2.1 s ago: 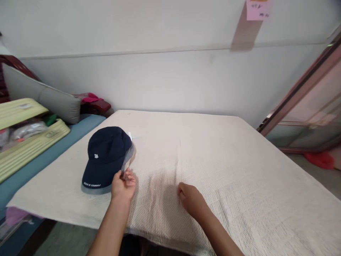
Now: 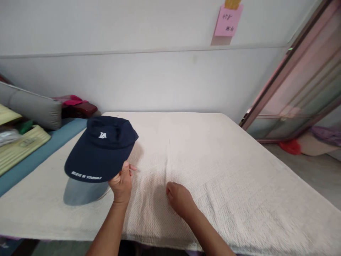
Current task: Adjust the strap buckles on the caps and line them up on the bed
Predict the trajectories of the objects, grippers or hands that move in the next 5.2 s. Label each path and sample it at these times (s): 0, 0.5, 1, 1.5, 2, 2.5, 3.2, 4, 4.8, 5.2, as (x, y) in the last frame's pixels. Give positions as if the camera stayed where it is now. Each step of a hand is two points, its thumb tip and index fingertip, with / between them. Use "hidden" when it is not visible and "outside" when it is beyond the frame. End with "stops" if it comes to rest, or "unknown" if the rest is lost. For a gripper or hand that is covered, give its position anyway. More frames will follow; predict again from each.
navy baseball cap: (103, 146) (169, 162) (199, 199) (194, 211) (192, 220) (190, 216) (194, 225) (195, 229) (195, 233) (195, 234)
left hand: (128, 162)/(132, 163) (178, 190)/(180, 190) unknown
right hand: (172, 191)/(169, 196) (204, 163)/(192, 166) (216, 184)/(211, 179) (215, 190)/(203, 183) (215, 195)/(204, 190) (210, 172)/(206, 172) (202, 177)/(200, 183) (194, 185)/(196, 190) (197, 189)/(196, 192) (198, 191)/(195, 193)

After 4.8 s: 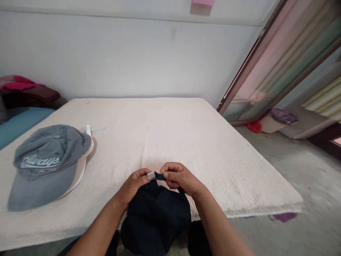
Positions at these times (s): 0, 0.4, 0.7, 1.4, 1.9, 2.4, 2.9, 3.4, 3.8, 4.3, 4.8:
left hand: (151, 176)/(152, 174) (151, 177)/(151, 174) (150, 176)/(152, 173) (153, 177)/(154, 173) (152, 176)/(154, 173) (152, 177)/(153, 174) (154, 179)/(156, 177) (156, 179)/(156, 178) (157, 180)/(156, 182) (156, 179)/(155, 183) (155, 178)/(157, 180)
right hand: (163, 173)/(163, 176) (164, 175)/(163, 177) (163, 174)/(166, 176) (163, 175)/(162, 177) (162, 174)/(166, 178) (161, 177)/(164, 180) (161, 175)/(165, 180) (162, 177)/(165, 179) (162, 179)/(165, 181) (160, 180)/(162, 179) (163, 178)/(161, 174)

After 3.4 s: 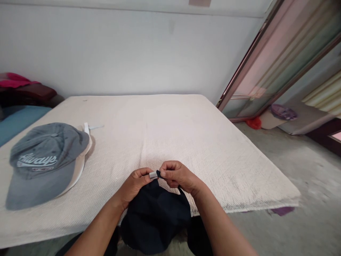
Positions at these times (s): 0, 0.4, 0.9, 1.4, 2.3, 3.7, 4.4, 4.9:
left hand: (155, 176)/(155, 175) (156, 177)/(156, 179) (155, 177)/(154, 180) (154, 175)/(156, 177) (153, 175)/(153, 173) (158, 182)/(162, 177) (153, 176)/(155, 178) (159, 183)/(160, 179)
right hand: (161, 173)/(164, 175) (161, 176)/(164, 178) (159, 177)/(161, 176) (161, 175)/(160, 171) (161, 177)/(164, 175) (159, 179)/(156, 175) (163, 175)/(165, 174) (160, 179)/(159, 175)

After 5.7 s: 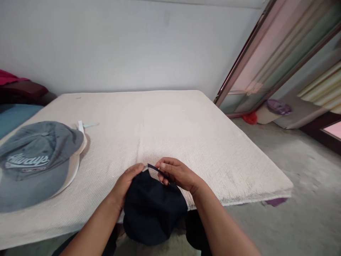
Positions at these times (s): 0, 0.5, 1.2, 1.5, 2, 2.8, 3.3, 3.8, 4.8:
navy baseball cap: (155, 206) (164, 187) (138, 153) (151, 149) (195, 121) (207, 118) stops
gray "Always" baseball cap: (36, 162) (36, 162) (36, 162) (36, 162) (36, 162) (36, 162) (36, 162) (36, 162) outside
left hand: (146, 167)/(150, 170) (141, 162)/(154, 165) (117, 149)/(121, 138) (132, 149)/(135, 139) (141, 153)/(145, 150) (131, 155)/(128, 155) (87, 170)/(81, 170) (64, 180)/(63, 179) (6, 185)/outside
right hand: (159, 166)/(157, 170) (180, 147)/(180, 148) (177, 164)/(176, 168) (188, 158)/(188, 159) (213, 135)/(218, 141) (204, 144)/(207, 144) (180, 152)/(180, 151) stops

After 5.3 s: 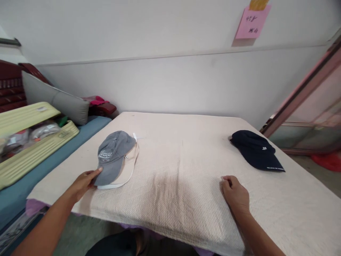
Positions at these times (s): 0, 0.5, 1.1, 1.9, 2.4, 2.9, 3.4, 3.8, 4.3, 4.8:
gray "Always" baseball cap: (114, 152) (116, 150) (196, 207) (191, 200) (190, 205) (196, 224) (198, 228) stops
right hand: (225, 180)/(223, 179) (223, 178)/(223, 177) (215, 182)/(207, 173) (225, 171)/(214, 166) (219, 173)/(219, 169) (207, 181)/(204, 174) (203, 182)/(199, 183) (199, 185)/(200, 187) (198, 187)/(199, 189) (199, 180)/(199, 186)

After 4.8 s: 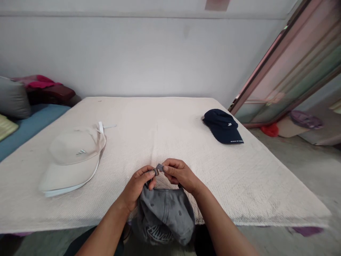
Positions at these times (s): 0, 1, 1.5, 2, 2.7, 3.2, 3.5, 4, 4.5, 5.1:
left hand: (155, 172)/(154, 177) (154, 173)/(153, 181) (156, 174)/(155, 180) (157, 176)/(160, 177) (160, 179)/(158, 182) (163, 178)/(163, 180) (162, 179)/(164, 180) (166, 180)/(163, 182) (166, 181)/(164, 183) (166, 183)/(163, 181)
right hand: (164, 167)/(165, 172) (160, 173)/(163, 178) (160, 171)/(164, 176) (161, 174)/(157, 171) (164, 169)/(163, 168) (175, 167)/(175, 162) (174, 168)/(174, 164) (168, 179)/(168, 178) stops

